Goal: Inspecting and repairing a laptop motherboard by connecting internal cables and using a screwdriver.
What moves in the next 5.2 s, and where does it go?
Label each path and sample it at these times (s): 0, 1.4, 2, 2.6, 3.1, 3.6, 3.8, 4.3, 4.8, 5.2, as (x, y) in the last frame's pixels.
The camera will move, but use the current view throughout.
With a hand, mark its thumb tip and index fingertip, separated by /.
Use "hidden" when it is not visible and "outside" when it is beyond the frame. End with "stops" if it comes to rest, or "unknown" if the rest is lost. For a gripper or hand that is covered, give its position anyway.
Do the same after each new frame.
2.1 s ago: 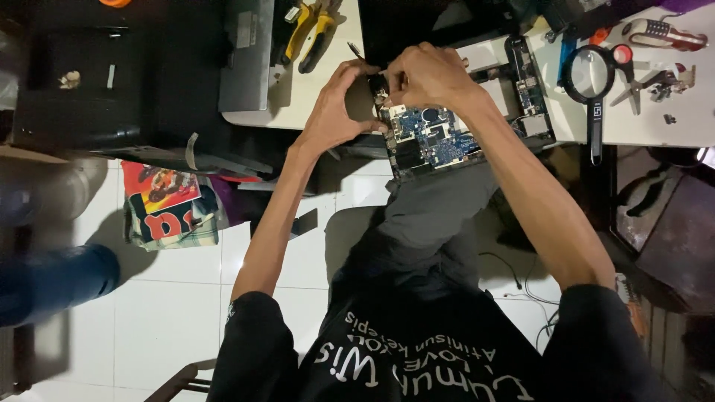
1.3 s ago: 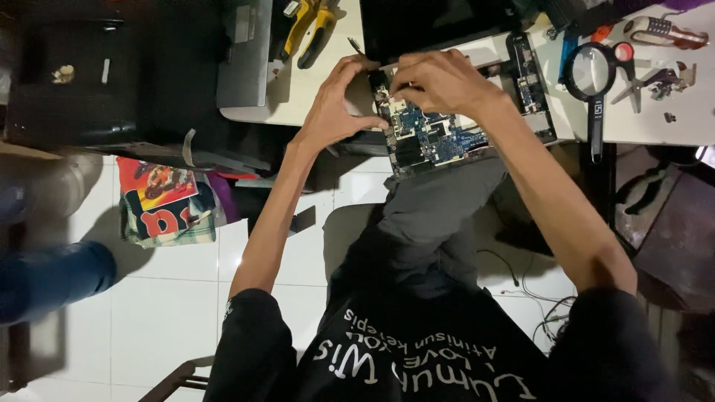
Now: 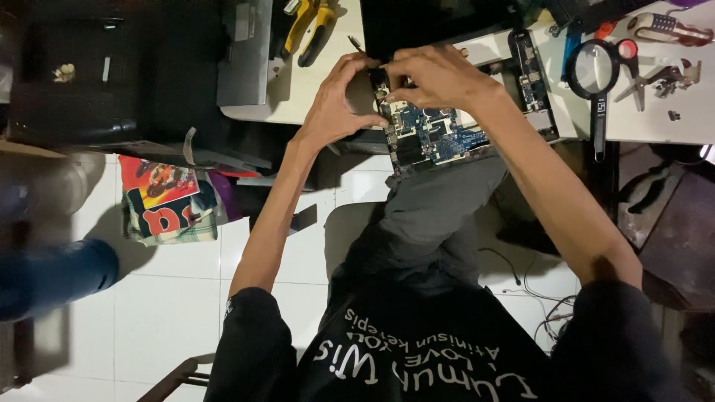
right hand: (395, 99)/(401, 87) (394, 102)/(401, 92) (388, 100)/(399, 94) (391, 95)/(393, 90) (393, 90)/(396, 87) (402, 96)/(387, 88) (395, 95)/(387, 93) (394, 101)/(389, 92) (394, 96)/(398, 95) (391, 97)/(392, 90)

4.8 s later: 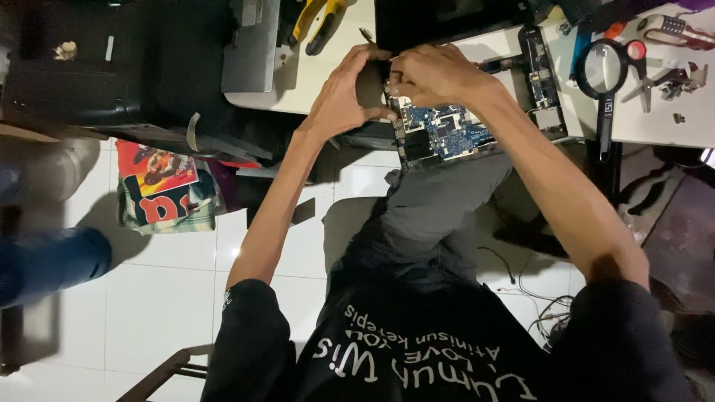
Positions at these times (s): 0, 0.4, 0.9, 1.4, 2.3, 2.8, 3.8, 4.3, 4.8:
right hand: (405, 90)/(408, 89) (401, 90)/(402, 83) (402, 93)/(398, 86) (406, 94)/(400, 91) (415, 87)/(400, 82) (431, 92)/(412, 83) (432, 76)/(417, 57) (424, 86)/(408, 82) (419, 82)/(413, 87)

